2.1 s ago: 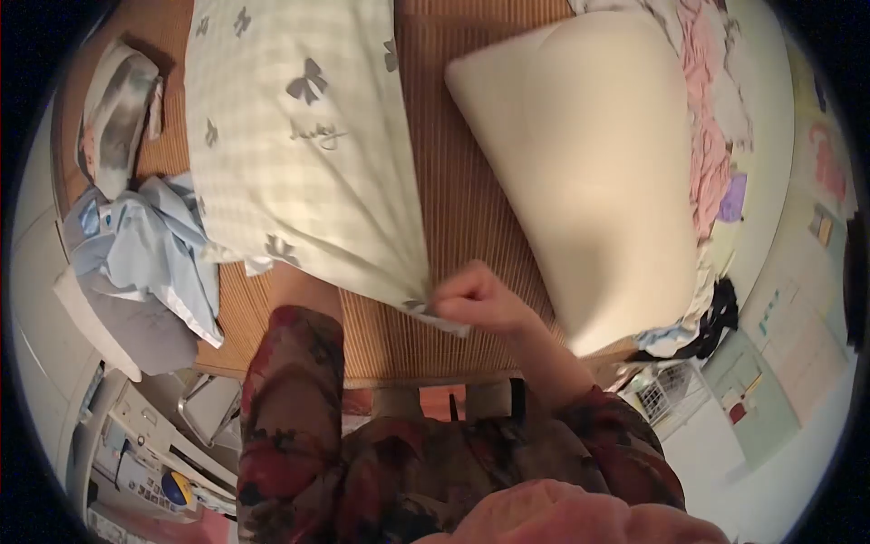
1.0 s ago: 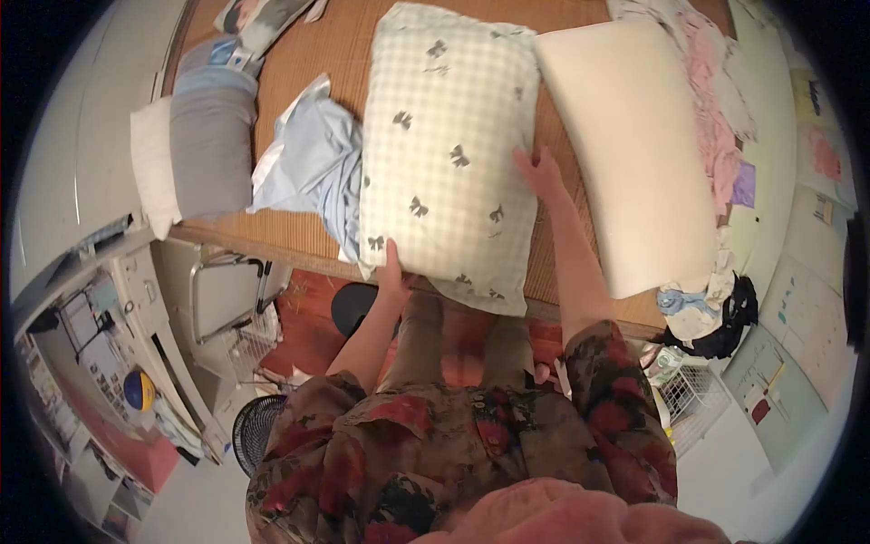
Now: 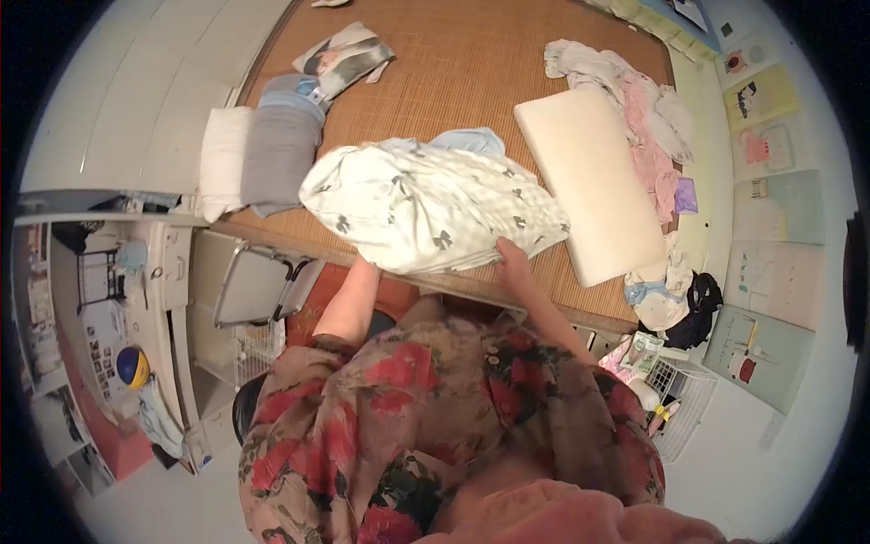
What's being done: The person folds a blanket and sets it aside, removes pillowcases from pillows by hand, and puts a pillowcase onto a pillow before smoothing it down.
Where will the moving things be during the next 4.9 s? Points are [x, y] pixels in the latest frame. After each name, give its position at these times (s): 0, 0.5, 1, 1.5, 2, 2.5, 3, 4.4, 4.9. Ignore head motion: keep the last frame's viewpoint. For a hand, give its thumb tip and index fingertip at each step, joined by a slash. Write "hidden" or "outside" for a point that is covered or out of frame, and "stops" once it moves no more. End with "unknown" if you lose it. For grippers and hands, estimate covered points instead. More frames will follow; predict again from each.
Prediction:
green checked pillowcase with bows: [428, 204] [436, 230] [445, 231] [523, 228] [531, 228] [549, 238] [542, 243] [547, 206] [540, 205]
white contoured foam pillow: hidden hidden [464, 196] [551, 203] [549, 204] [554, 204] [549, 210] [593, 210] [588, 206]
left hand: [378, 193]/[400, 182] [378, 206]/[410, 193] [424, 197]/[444, 185] [485, 189]/[502, 183] [518, 190]/[523, 173] [516, 209]/[513, 190] [487, 151]/[480, 158] [528, 291]/[552, 276] [545, 303]/[537, 292]
right hand: [499, 257]/[498, 245] [507, 233]/[504, 220] [488, 248]/[494, 245] [558, 260]/[577, 220] [553, 233]/[582, 195] [551, 240]/[570, 185] [553, 251]/[575, 216] [584, 210]/[629, 192] [603, 224]/[626, 208]

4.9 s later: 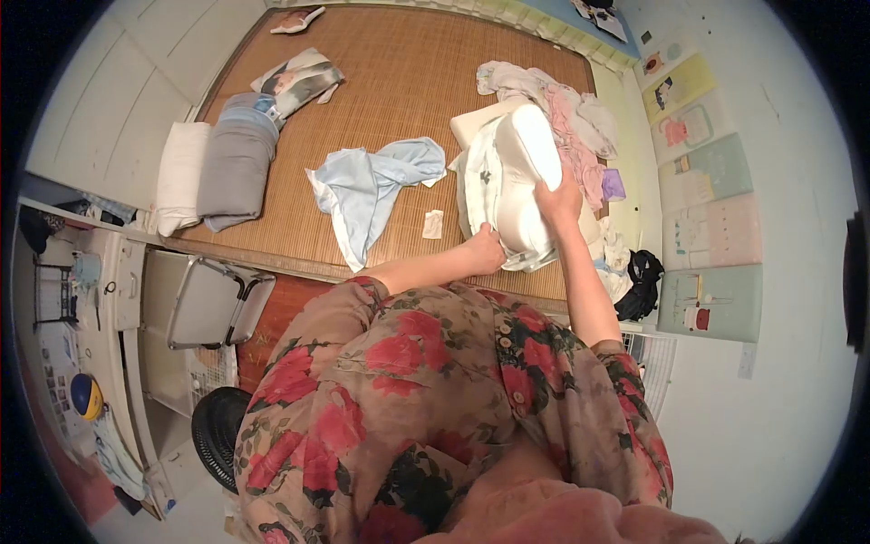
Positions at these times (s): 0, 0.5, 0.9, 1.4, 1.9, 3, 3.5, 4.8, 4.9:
green checked pillowcase with bows: [483, 184] [469, 169] [489, 139] [457, 194] [384, 217] [352, 211] [316, 223] [253, 185] [258, 185]
white contoured foam pillow: [525, 170] [523, 170] [604, 150] [609, 177] [550, 171] [486, 193] [477, 126] [318, 127] [318, 127]
light blue pillowcase: [367, 188] [367, 188] [367, 188] [367, 188] [367, 188] [367, 188] [367, 188] [388, 168] [403, 154]
left hand: [498, 270]/[489, 262] [465, 260]/[470, 248] [377, 166]/[380, 176] [297, 146]/[304, 146] [212, 207]/[213, 213] [278, 217]/[284, 216] [292, 225]/[292, 237] [247, 187]/[244, 189] [307, 187]/[304, 190]
right hand: [540, 181]/[557, 168] [546, 160]/[551, 152] [659, 176]/[661, 142] [683, 214]/[677, 191] [662, 189]/[649, 181] [589, 198]/[591, 202] [536, 116]/[534, 117] [434, 142]/[426, 145] [446, 133]/[434, 135]

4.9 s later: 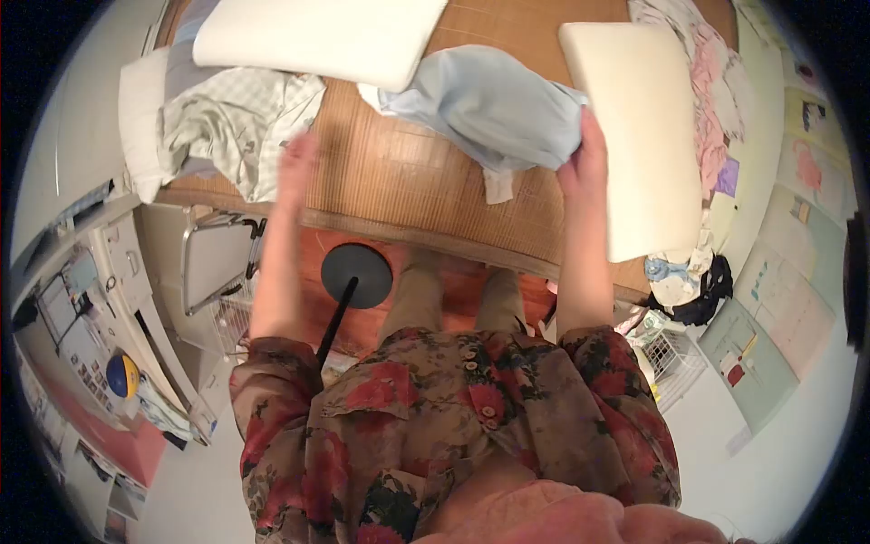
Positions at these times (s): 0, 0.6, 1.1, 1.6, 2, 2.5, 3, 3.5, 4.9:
large cream foam pillow: [639, 136] [639, 136] [639, 136] [639, 136] [646, 171] [628, 147] [631, 185] [593, 186] [672, 241]
light blue pillowcase: [489, 106] [670, 185] [607, 170] [566, 180] [552, 183] [551, 189] [546, 164] [525, 130] [520, 45]
left hand: [316, 141]/[313, 137] [672, 225]/[666, 155] [535, 206]/[525, 203] [510, 194]/[504, 187] [496, 199]/[498, 192] [517, 192]/[520, 189] [533, 130]/[524, 121] [503, 115]/[503, 114] [523, 7]/[508, 4]
right hand: [586, 108]/[558, 94] [632, 278]/[626, 250] [578, 258]/[575, 251] [529, 287]/[529, 277] [675, 204]/[693, 210] [682, 184]/[699, 185] [657, 231]/[661, 222] [653, 167]/[667, 168] [688, 287]/[696, 271]

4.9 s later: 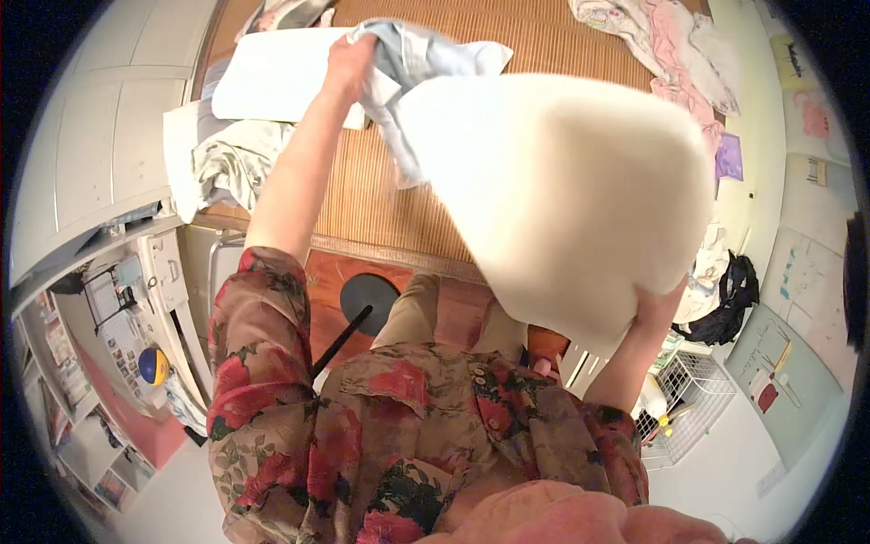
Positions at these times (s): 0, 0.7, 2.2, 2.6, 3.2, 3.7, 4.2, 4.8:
large cream foam pillow: [571, 197] [477, 188] [430, 145] [502, 205] [513, 205] [542, 207] [563, 219] [548, 210]
light blue pillowcase: [408, 65] [436, 71] [430, 102] [450, 141] [504, 116] [526, 120] [511, 113] [466, 82]
left hand: [372, 36]/[374, 38] [398, 115]/[404, 113] [386, 145]/[386, 143] [411, 232]/[426, 193] [404, 136]/[389, 119] [446, 188]/[446, 178] [481, 188]/[477, 175] [451, 148]/[449, 142]
right hand: [633, 262]/[648, 242] [523, 133]/[523, 130] [449, 192]/[451, 172] [502, 126]/[503, 113] [601, 96]/[593, 91] [617, 108]/[609, 106] [642, 246]/[645, 249] [565, 231]/[561, 234]

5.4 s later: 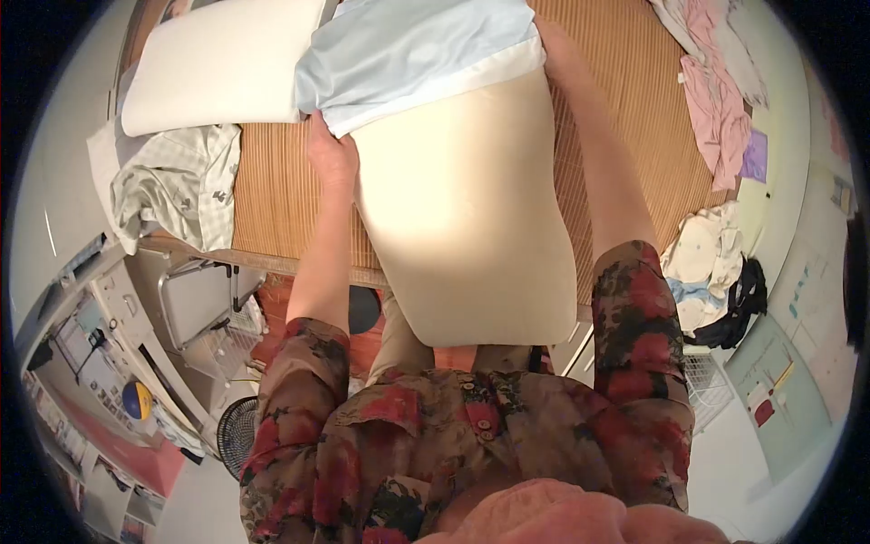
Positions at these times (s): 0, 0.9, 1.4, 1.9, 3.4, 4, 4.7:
large cream foam pillow: [462, 197] [449, 178] [464, 157] [480, 178] [561, 202] [595, 201] [570, 212]
light blue pillowcase: [415, 54] [415, 55] [447, 39] [481, 61] [600, 36] [600, 36] [645, 67]
left hand: [338, 126]/[313, 109] [326, 115]/[315, 109] [355, 60]/[355, 55] [365, 94]/[363, 90] [655, 196]/[658, 172] [481, 119]/[476, 132] [536, 113]/[523, 86]
right hand: [530, 36]/[531, 11] [535, 46]/[522, 24] [575, 31]/[570, 8] [604, 140]/[603, 134] [665, 217]/[660, 206] [700, 135]/[683, 112] [665, 157]/[671, 153]

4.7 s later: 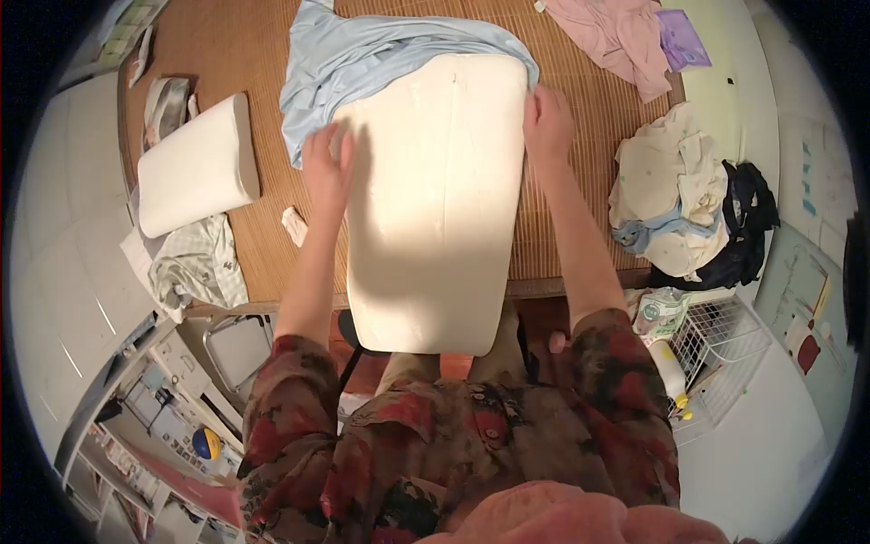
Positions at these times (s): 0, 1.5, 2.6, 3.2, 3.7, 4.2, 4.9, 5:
large cream foam pillow: [432, 197] [393, 296] [385, 329] [387, 315] [329, 364] [320, 423] [342, 389] [322, 391]
light blue pillowcase: [367, 54] [394, 160] [373, 204] [377, 177] [226, 254] [255, 406] [292, 372] [254, 375]
left hand: [355, 137]/[335, 124] [325, 245]/[324, 217] [320, 283]/[317, 274] [324, 257]/[331, 246] [225, 238]/[245, 217] [221, 326]/[232, 293] [255, 320]/[266, 296] [239, 314]/[248, 289]
right hand: [522, 96]/[533, 87] [496, 288]/[500, 272] [487, 321]/[490, 302] [465, 291]/[468, 273] [481, 327]/[476, 301] [510, 358]/[496, 326] [541, 354]/[524, 341] [556, 356]/[534, 344]

